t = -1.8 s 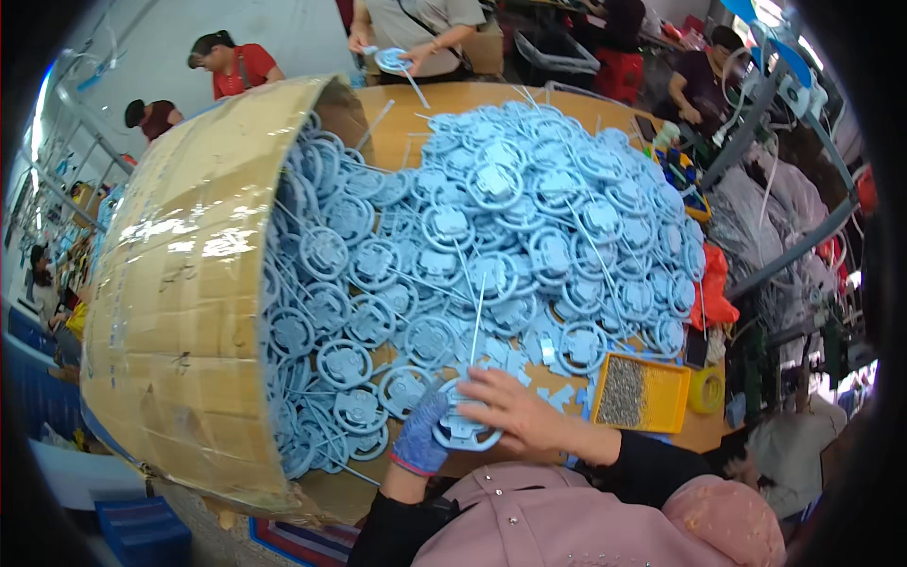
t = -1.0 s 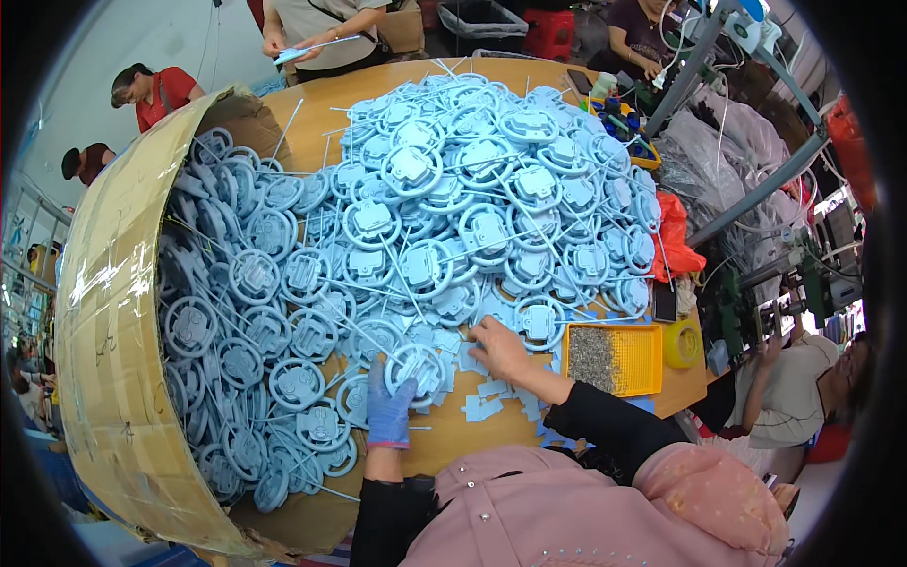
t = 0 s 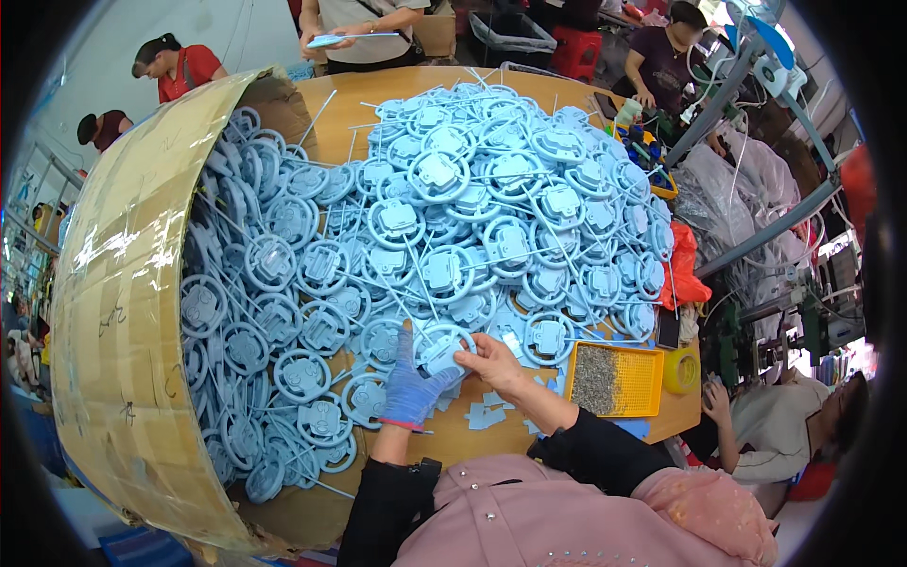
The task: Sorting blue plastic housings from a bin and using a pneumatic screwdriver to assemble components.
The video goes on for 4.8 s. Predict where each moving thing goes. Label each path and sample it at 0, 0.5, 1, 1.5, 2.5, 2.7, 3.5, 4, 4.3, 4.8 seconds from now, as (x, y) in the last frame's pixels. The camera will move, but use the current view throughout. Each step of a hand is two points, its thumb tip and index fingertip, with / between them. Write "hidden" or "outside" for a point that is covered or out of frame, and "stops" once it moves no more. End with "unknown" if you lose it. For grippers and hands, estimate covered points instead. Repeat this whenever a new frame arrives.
blue ring housing with stem: (442, 352) (477, 233) stops
blue ring housing with stem: (381, 343) (390, 334) (405, 337) (427, 365) (425, 368) (425, 360) (440, 249) stops
blue ring housing with stem: (367, 400) (367, 400) (367, 400) (367, 400) (367, 400) (367, 400) (419, 407) (417, 432) (438, 393) (442, 326)
small blue cover plate: (445, 354) (472, 234) (472, 234) (472, 234) (472, 234) (472, 234) hidden hidden hidden hidden
small blue cover plate: hidden hidden (441, 344) (451, 363) (424, 368) (425, 358) (447, 239) (447, 239) (447, 239) hidden
small blue cover plate: hidden hidden hidden hidden hidden hidden (517, 336) (493, 344) (456, 362) (439, 333)
left hand: (458, 369)/(412, 324) (411, 344)/(362, 325) (411, 337)/(362, 315) (399, 355)/(398, 344) (384, 342)/(423, 337) (419, 354)/(403, 338) (435, 408)/(400, 362) (428, 421)/(415, 405) (419, 384)/(414, 366) (402, 327)/(430, 315)
right hand: (457, 348)/(458, 341) (464, 361)/(462, 334) (447, 356)/(448, 331) (464, 350)/(454, 345) (432, 355)/(436, 344) (434, 348)/(444, 342) (518, 351)/(520, 334) (491, 360)/(490, 348) (464, 368)/(454, 360) (457, 361)/(449, 341)

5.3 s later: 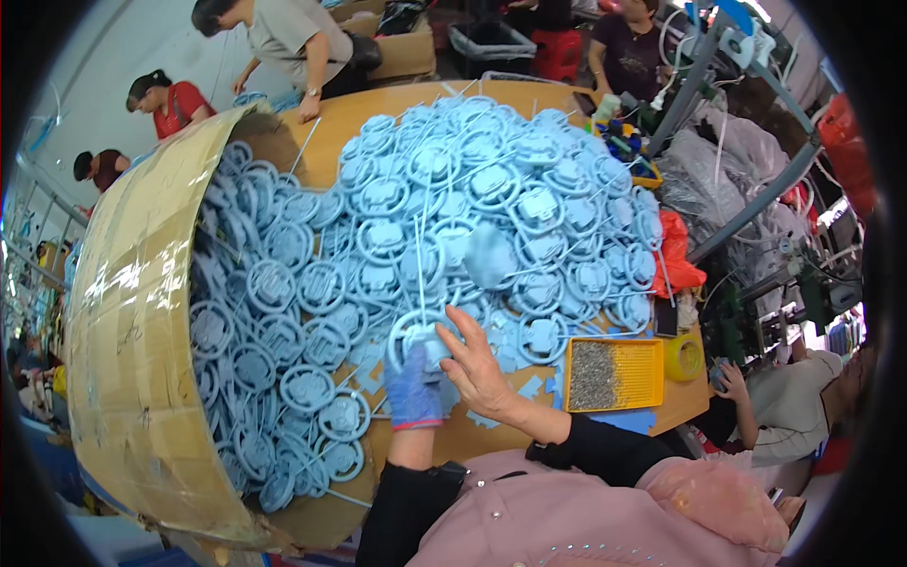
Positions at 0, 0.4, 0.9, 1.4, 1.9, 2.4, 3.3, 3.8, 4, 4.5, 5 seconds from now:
blue ring housing with stem: (421, 343) (430, 343) (450, 198) (450, 198) (450, 198) (450, 198) (450, 198) (450, 198) (450, 198) hidden hidden
blue ring housing with stem: hidden (342, 321) (342, 321) (346, 324) (360, 353) (368, 353) (458, 340) (474, 330) (480, 305) (448, 170) (456, 163)
small blue cover plate: (422, 346) (432, 346) (450, 195) (450, 195) (450, 195) (450, 195) (450, 195) (450, 195) (450, 195) hidden hidden
small blue cover plate: hidden hidden hidden (498, 360) (504, 373) (538, 379) (455, 340) (475, 332) (481, 308) (448, 168) (455, 162)
left hand: (423, 345)/(411, 328) (424, 341)/(418, 331) (370, 333)/(343, 330) (331, 321)/(299, 321) (377, 357)/(337, 344) (374, 358)/(327, 344) (461, 358)/(448, 337) (496, 344)/(477, 322) (495, 319)/(465, 304) (450, 173)/(422, 151) (464, 211)/(448, 168)
right hand: (442, 364)/(442, 325) (449, 349)/(449, 337) (486, 307)/(484, 296) (504, 369)/(505, 358) (510, 386)/(508, 366) (542, 384)/(540, 375) (473, 361)/(461, 338) (494, 332)/(486, 323) (498, 313)/(492, 299) (504, 308)/(491, 297) (499, 323)/(487, 315)

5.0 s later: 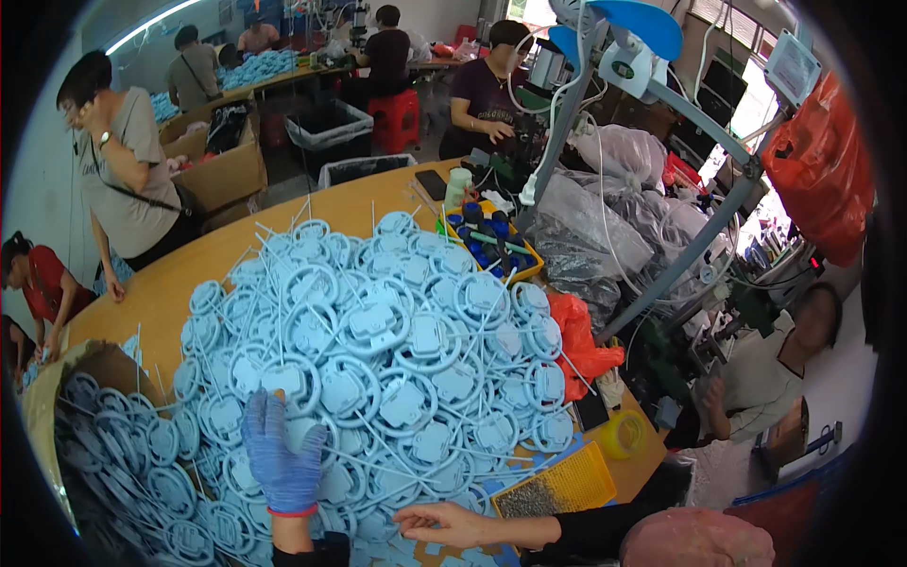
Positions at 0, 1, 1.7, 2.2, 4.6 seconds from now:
left hand: (320, 437)/(280, 398) outside unknown
right hand: (412, 531)/(397, 517) outside unknown

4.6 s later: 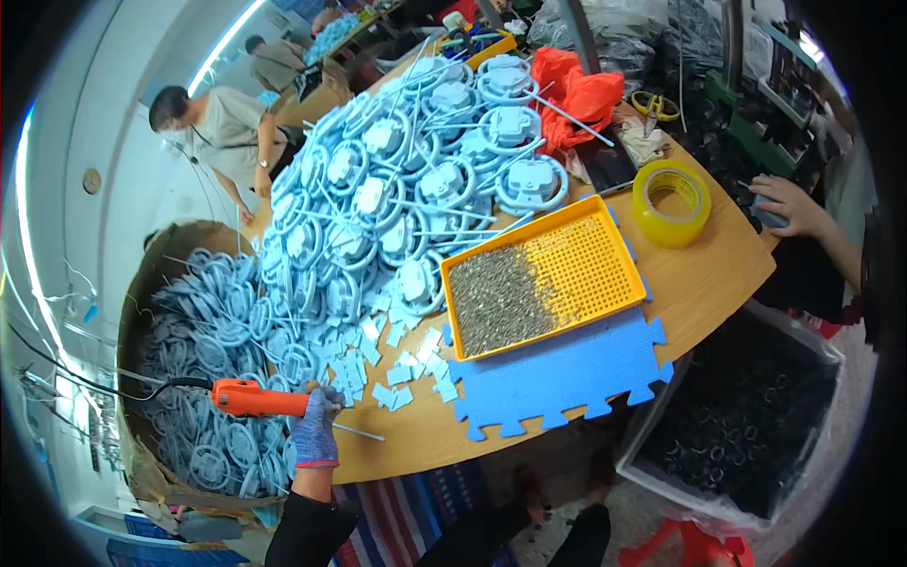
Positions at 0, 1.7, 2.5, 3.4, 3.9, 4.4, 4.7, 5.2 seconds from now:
orange electric screwdriver: (266, 401) (244, 367) (270, 250) (218, 265) (222, 399) (218, 432) (188, 465) (188, 465)
yellow tray of screws: (541, 278) (541, 278) (541, 278) (541, 278) (541, 278) (560, 248) (540, 261) (429, 317)
blue foam mat: (560, 369) (560, 369) (560, 369) (560, 369) (560, 369) (560, 369) (560, 369) (453, 399)
left hand: (317, 393)/(315, 386) (341, 399)/(338, 383) (324, 291)/(329, 288) (266, 256)/(270, 255) (315, 375)/(310, 363) (347, 416)/(309, 400) (414, 450)/(364, 421) (394, 405)/(346, 361)
right hand: (661, 536)/(677, 509) (627, 469)/(631, 448) (602, 437)/(603, 420) (521, 367)/(518, 354) (557, 473)/(555, 451) (609, 256)/(631, 215) (591, 277)/(612, 233) (459, 317)/(481, 279)

